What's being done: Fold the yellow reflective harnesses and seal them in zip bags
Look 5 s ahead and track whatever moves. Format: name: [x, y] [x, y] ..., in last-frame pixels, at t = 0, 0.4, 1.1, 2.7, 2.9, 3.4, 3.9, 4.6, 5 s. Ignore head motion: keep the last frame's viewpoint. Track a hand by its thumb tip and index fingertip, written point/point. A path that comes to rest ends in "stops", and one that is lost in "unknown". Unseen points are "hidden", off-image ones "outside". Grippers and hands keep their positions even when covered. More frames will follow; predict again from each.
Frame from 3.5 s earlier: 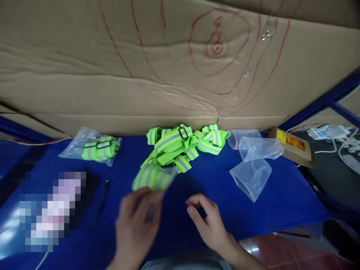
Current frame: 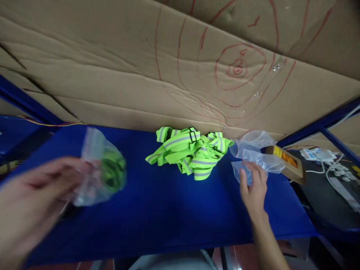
clear zip bag: [263, 161] [255, 161] [255, 161] [255, 161] [255, 161] [255, 161] [255, 161] [255, 161] hidden
clear zip bag: hidden [175, 204] [165, 211] [156, 197] [176, 152] [201, 119] [224, 122] [281, 88] [260, 170]
yellow reflective harness: hidden [170, 203] [162, 206] [179, 179] [183, 151] [196, 127] [209, 141] [198, 159] [198, 159]
right hand: [238, 173]/[240, 166] [195, 208]/[197, 214] [185, 211]/[183, 215] [196, 177]/[196, 177] [196, 139]/[199, 140] [229, 94]/[230, 96] [260, 98]/[262, 100] [325, 89]/[309, 89] [276, 154]/[282, 143]

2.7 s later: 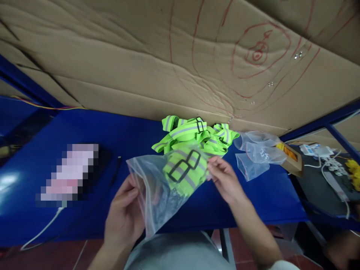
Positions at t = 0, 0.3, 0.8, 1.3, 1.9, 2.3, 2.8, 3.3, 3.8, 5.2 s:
clear zip bag: [168, 182] [187, 140] [213, 108] [235, 113] [301, 79] [263, 162] [259, 160] [260, 163] stops
yellow reflective harness: [184, 168] [191, 140] [207, 116] [217, 132] [205, 149] [205, 149] [205, 149] [205, 154] [178, 187] [198, 188]
left hand: [146, 178]/[139, 194] [160, 182]/[164, 185] [174, 196]/[176, 198] [185, 201]/[188, 205] [204, 195]/[211, 186] [203, 203]/[210, 195] [199, 196]/[206, 188] [190, 170]/[197, 163] [169, 190]/[168, 173] [165, 175]/[168, 169]
right hand: [207, 165]/[205, 166] [212, 127]/[213, 128] [250, 81]/[248, 84] [280, 88]/[280, 91] [351, 81]/[331, 80] [282, 147]/[288, 137] [272, 143]/[265, 138] [230, 191]/[230, 181] [187, 212]/[178, 204] [225, 187]/[217, 183]

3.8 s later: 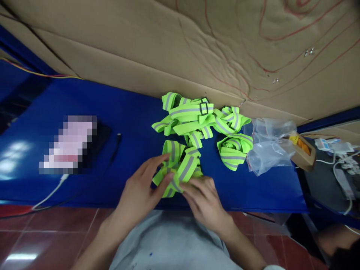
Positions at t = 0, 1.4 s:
yellow reflective harness: [178, 169] [199, 172]
left hand: [169, 172]/[169, 154] [165, 156]/[169, 150]
right hand: [186, 194]/[177, 186] [228, 173]/[220, 169]

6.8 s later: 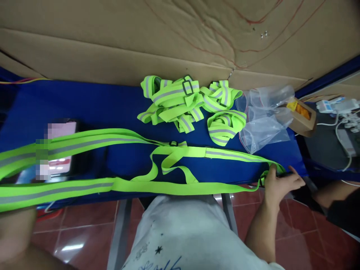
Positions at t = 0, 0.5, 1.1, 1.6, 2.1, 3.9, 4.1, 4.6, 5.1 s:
yellow reflective harness: [166, 164] [179, 165] [185, 162] [193, 145] [184, 105] [188, 105] [186, 114] [195, 98] [185, 91]
right hand: [273, 167]/[293, 168] [264, 165]/[262, 146] [205, 160]/[192, 143] [214, 137]/[207, 92] [234, 105]/[193, 86] [212, 105]/[202, 31] [206, 109]/[201, 61] [232, 82]/[219, 42] [216, 81]/[209, 34]

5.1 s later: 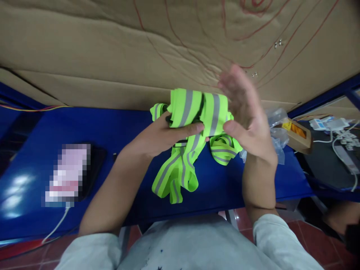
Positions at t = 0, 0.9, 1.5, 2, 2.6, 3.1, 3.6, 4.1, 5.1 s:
yellow reflective harness: [194, 127] [202, 131] [214, 129] [205, 125] [161, 84] [162, 82] [159, 82] [143, 73] [203, 115]
left hand: [209, 128]/[207, 117] [216, 141]/[219, 127] [214, 139]/[221, 134] [204, 117]/[213, 113] [140, 64]/[163, 58] [137, 70]/[155, 52] [144, 67]/[168, 57] [121, 60]/[145, 43] [216, 129]/[204, 109]

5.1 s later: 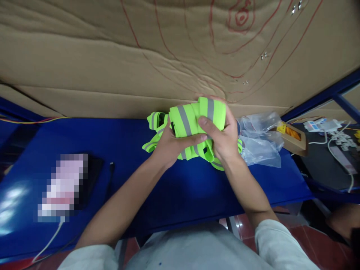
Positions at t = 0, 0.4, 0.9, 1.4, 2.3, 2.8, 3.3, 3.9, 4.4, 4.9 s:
yellow reflective harness: [196, 124] [198, 129] [206, 126] [207, 131] [205, 138] [197, 129] [195, 129] [193, 130] [191, 117] [204, 111]
left hand: [209, 137]/[198, 118] [205, 145]/[201, 127] [219, 149]/[213, 130] [211, 150]/[210, 132] [209, 149]/[214, 131] [204, 148]/[204, 120] unknown
right hand: [196, 119]/[199, 101] [191, 139]/[186, 126] [201, 119]/[195, 118] [200, 129]/[202, 122] [215, 164]/[198, 128] [193, 140]/[195, 104] [193, 132]/[187, 127] [189, 124]/[184, 118] [191, 124]/[187, 118] [212, 108]/[201, 103]

